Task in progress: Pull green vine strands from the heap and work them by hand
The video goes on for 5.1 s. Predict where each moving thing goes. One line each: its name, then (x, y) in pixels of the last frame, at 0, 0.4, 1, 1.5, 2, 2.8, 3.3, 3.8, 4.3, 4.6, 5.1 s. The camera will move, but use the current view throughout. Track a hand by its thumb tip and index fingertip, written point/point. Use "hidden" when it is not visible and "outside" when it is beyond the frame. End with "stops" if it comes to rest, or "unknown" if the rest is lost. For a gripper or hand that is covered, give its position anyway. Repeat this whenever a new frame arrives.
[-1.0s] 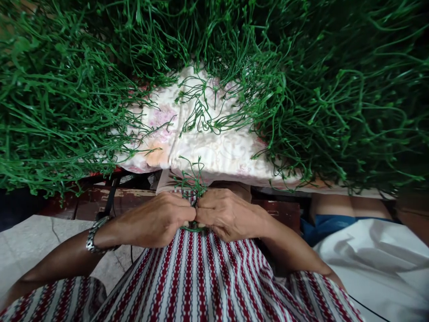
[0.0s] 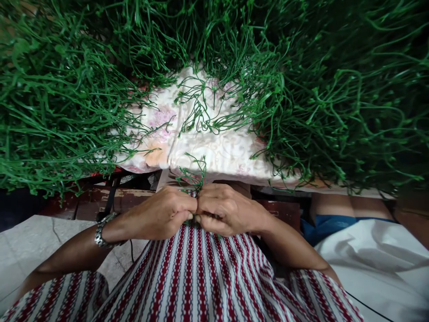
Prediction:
green branching vine sprig: (195, 192) (181, 189) (200, 169) (210, 176) (208, 180) (235, 135) (232, 148) (216, 163) (216, 164) (215, 171) (208, 144)
left hand: (189, 208)/(184, 224) (182, 193)/(175, 207) (199, 180)/(199, 186) (190, 198)/(200, 209) (188, 192)/(189, 211) (236, 136)/(234, 139) (239, 155)/(233, 132) (231, 165)/(216, 170) (230, 176)/(204, 179) (228, 172)/(202, 180) (209, 159)/(190, 166)
right hand: (201, 214)/(204, 220) (216, 215)/(219, 221) (201, 187)/(202, 178) (215, 206)/(222, 213) (283, 210)/(275, 221) (228, 150)/(228, 149) (228, 160)/(233, 159) (226, 167)/(228, 171) (223, 181)/(243, 185) (222, 179)/(231, 185) (249, 148)/(250, 154)

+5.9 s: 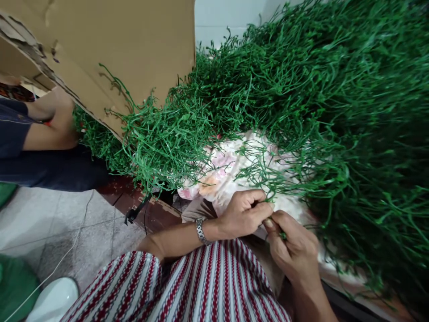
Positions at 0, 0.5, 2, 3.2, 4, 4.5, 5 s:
green branching vine sprig: (268, 199) (281, 213) (274, 252) (294, 244) (283, 253) (280, 258) (276, 263)
left hand: (274, 205)/(256, 212) (288, 212)/(271, 217) (276, 257)/(253, 267) (288, 247)/(271, 252) (274, 253)/(271, 257) (266, 253)/(265, 261) (265, 257)/(273, 265)
right hand: (267, 221)/(269, 232) (288, 251)/(283, 254) (280, 265)/(272, 256) (353, 292)/(364, 261) (300, 273)/(295, 254) (301, 273)/(294, 246) (290, 274)/(284, 258)

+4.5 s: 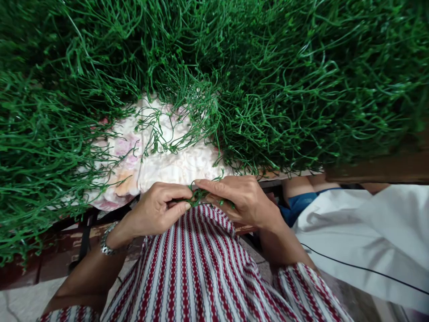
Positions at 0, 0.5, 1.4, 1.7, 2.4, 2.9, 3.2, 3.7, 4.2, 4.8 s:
green branching vine sprig: (196, 197) (196, 202) (196, 191) (195, 195) (203, 189) (219, 187) (213, 192) (188, 202) (185, 203) (190, 200)
left hand: (187, 201)/(189, 207) (188, 204)/(195, 206) (193, 198)/(194, 205) (189, 204)/(193, 213) (196, 191)/(202, 192) (211, 186)/(214, 191) (209, 189)/(212, 196) (187, 196)/(187, 205) (177, 201)/(182, 196) unknown
right hand: (211, 196)/(197, 182) (206, 203)/(201, 194) (197, 200)/(201, 191) (201, 207)/(207, 206) outside (282, 158)/(274, 141) (218, 194)/(207, 176) (248, 193)/(243, 197) (191, 199)/(179, 183) (192, 216)/(190, 216)

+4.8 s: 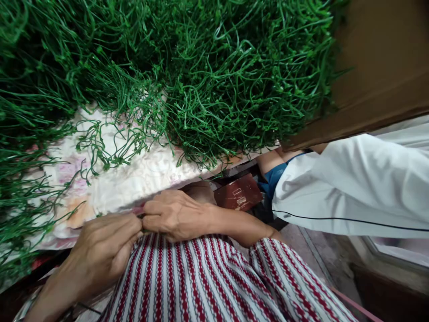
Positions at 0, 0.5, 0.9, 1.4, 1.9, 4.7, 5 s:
green branching vine sprig: (144, 209) (147, 204) (144, 200) (143, 207) (143, 214) (27, 234) (78, 220)
right hand: (157, 223)/(155, 225) (158, 195)/(152, 189) (146, 207)/(149, 199) (146, 215)/(148, 211) (149, 220)/(152, 221) (111, 210)/(92, 187) (98, 207)/(98, 207)

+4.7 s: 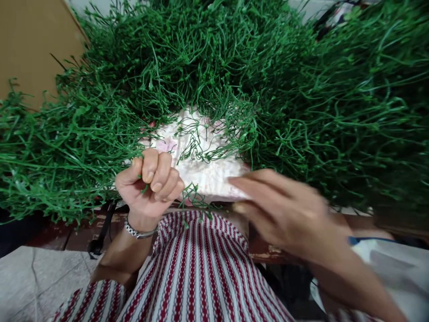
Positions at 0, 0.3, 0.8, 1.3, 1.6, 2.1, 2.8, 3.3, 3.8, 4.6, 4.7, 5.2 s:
green branching vine sprig: (184, 194) (196, 197) (186, 199) hidden hidden hidden hidden hidden hidden hidden hidden hidden
green branching vine sprig: hidden hidden hidden hidden hidden hidden (208, 204) (204, 191) (203, 188) (205, 183) (204, 178) (185, 208)
left hand: (146, 157)/(145, 179) (158, 153)/(164, 170) (184, 188)/(190, 189) unknown
right hand: (224, 204)/(216, 180) (200, 193)/(195, 192) (192, 197)/(193, 192) (215, 154)/(210, 151) (231, 146)/(223, 134) (224, 167)/(210, 162) (228, 171)/(217, 165) (241, 162)/(229, 150) (216, 184)/(209, 182) (220, 180)/(215, 180) (214, 182)/(209, 175) (225, 149)/(218, 139)

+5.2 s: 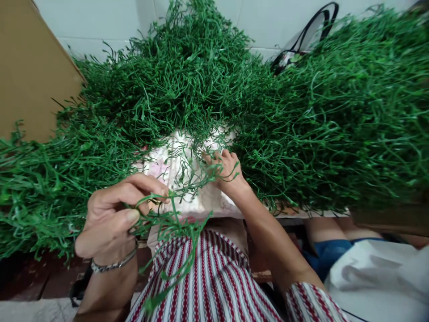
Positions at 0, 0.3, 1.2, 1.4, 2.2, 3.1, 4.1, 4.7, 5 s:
green branching vine sprig: (176, 228) (166, 222) (184, 223) (191, 218) (193, 210) (191, 213) (200, 218) (213, 252) (222, 265)
left hand: (145, 209)/(152, 211) (152, 203)/(158, 201) (179, 215)/(184, 211) (193, 214)/(194, 216) (187, 210)/(188, 204) (194, 212)/(188, 217) (197, 218)/(194, 227) (197, 253)/(203, 261) (206, 261)/(203, 278)
right hand: (212, 167)/(205, 159) (232, 172)/(215, 163) (190, 224)/(191, 225) (189, 224)/(188, 226) (200, 208)/(199, 207) (199, 216)/(193, 208) (202, 223)/(202, 224) (213, 259)/(215, 263) (223, 268)/(225, 273)

